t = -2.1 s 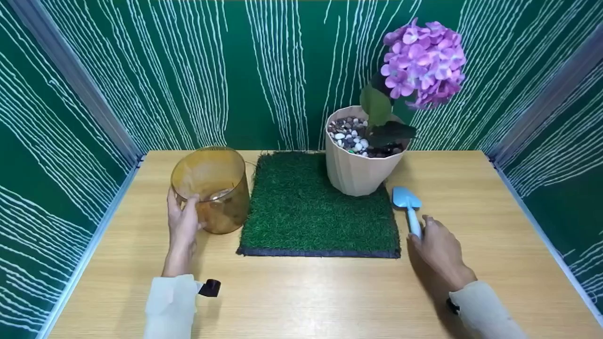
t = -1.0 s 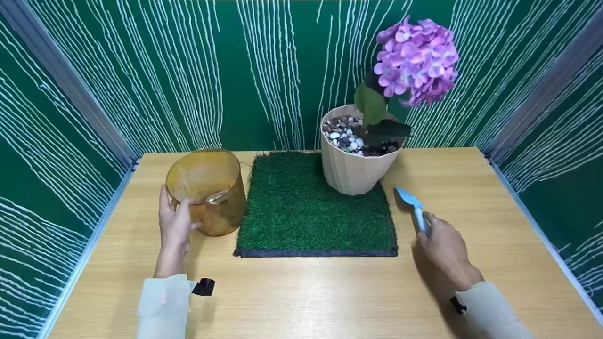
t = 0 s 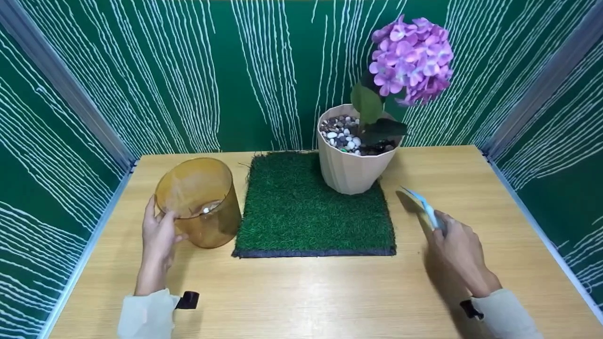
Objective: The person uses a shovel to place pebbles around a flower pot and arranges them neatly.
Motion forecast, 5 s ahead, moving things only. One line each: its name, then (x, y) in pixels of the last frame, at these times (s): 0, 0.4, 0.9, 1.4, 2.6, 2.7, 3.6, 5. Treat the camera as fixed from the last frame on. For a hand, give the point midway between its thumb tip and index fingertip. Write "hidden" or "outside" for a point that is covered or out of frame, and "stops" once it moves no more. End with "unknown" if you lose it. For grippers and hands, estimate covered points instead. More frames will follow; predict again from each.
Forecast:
amber translucent plastic container: (199, 202) (196, 207) (193, 216) (190, 225) (189, 248) (190, 251) (200, 263) (227, 276)
light blue plastic shovel: (427, 207) (428, 206) (431, 204) (436, 203) (441, 204) (441, 204) (427, 207) (420, 234)
pale beige pebble: hidden hidden hidden hidden hidden hidden (198, 293) (221, 305)
left hand: (176, 200) (172, 205) (164, 214) (161, 221) (160, 237) (161, 238) (174, 244) (207, 250)
right hand: (448, 219) (450, 215) (453, 215) (458, 214) (466, 215) (466, 214) (459, 209) (435, 225)

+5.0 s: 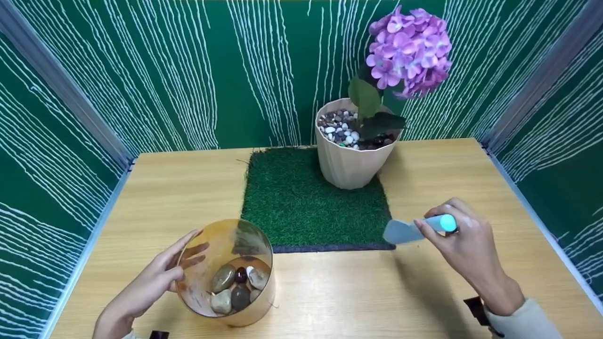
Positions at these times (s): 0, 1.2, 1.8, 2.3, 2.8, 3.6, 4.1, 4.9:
amber translucent plastic container: (227, 272) (236, 273) (249, 273) (264, 271) (277, 269) (299, 266) (306, 265) (320, 265)
light blue plastic shovel: (419, 228) (415, 230) (412, 232) (409, 226) (410, 219) (410, 214) (402, 212) (388, 217)
pale beige pebble: (221, 301) (228, 302) (239, 302) (251, 299) (263, 297) (279, 295) (285, 294) (297, 293)
left hand: (206, 247) (216, 246) (227, 247) (241, 244) (255, 241) (274, 237) (282, 236) (294, 236)
right hand: (434, 219) (427, 218) (427, 217) (429, 214) (434, 211) (442, 202) (433, 200) (417, 205)

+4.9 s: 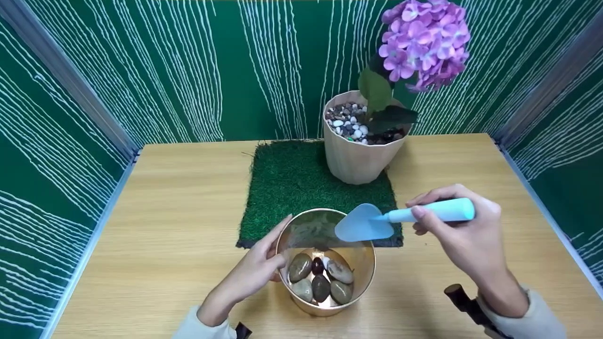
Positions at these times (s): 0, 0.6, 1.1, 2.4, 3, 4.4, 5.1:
amber translucent plastic container: (326, 262) (334, 261) (340, 260) (345, 262) stops
light blue plastic shovel: (399, 216) (372, 221) (363, 224) (344, 246) (340, 252) (336, 270) (343, 260)
pale beige pebble: (302, 290) (310, 290) (314, 289) (321, 289) stops
left hand: (300, 232) (308, 233) (313, 233) (320, 235) stops
right hand: (429, 204) (392, 209) (379, 211) (353, 235) (348, 240) (337, 254) (350, 248)

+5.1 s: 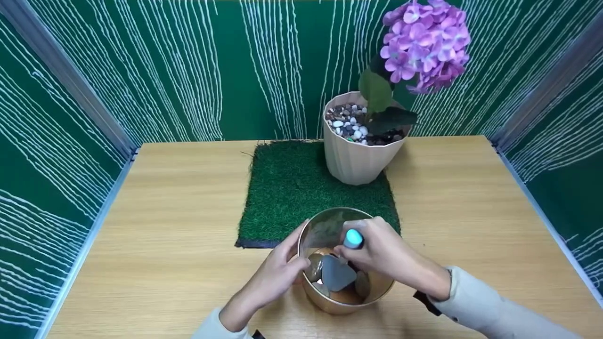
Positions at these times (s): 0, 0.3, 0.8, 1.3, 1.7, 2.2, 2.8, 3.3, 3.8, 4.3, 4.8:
light blue plastic shovel: (343, 260) (341, 261) (339, 269) (342, 267) (345, 265) (349, 263) (355, 261) (359, 258) (362, 257) stops
right hand: (350, 248) (350, 249) (348, 254) (350, 251) (353, 248) (359, 247) (370, 240) (377, 235) (382, 230) (386, 226) (387, 227)

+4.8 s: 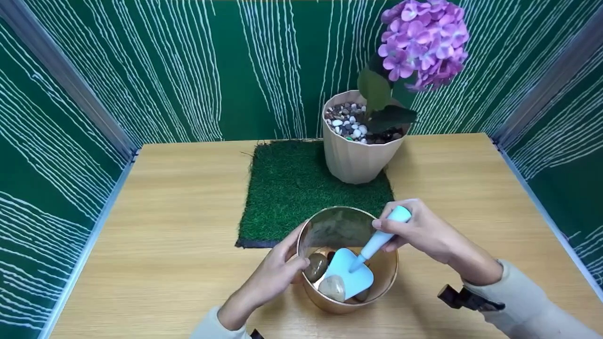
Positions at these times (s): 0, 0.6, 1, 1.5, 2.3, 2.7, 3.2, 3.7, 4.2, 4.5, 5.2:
light blue plastic shovel: (366, 254) (371, 248) (384, 233) (407, 211) (432, 190) (435, 187) (429, 186) (418, 187) (414, 188) (411, 188) (408, 187)
pale beige pebble: (332, 288) (334, 281) (344, 262) (363, 235) (385, 205) (388, 199) (384, 196) (376, 194) (373, 194) (372, 193) (367, 195)
right hand: (386, 226) (395, 221) (412, 205) (437, 184) (467, 165) (469, 164) (460, 166) (448, 169) (442, 172) (440, 172) (435, 173)

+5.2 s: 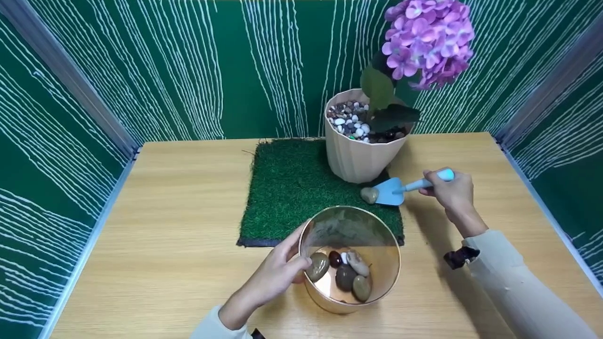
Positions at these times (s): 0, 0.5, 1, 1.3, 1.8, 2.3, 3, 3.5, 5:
light blue plastic shovel: (411, 186) (416, 183) (427, 175) (435, 170) (435, 170) (419, 186) (385, 213) (371, 227) (359, 258)
right hand: (438, 172) (442, 167) (458, 160) (466, 153) (474, 150) (458, 163) (413, 191) (396, 208) (368, 252)

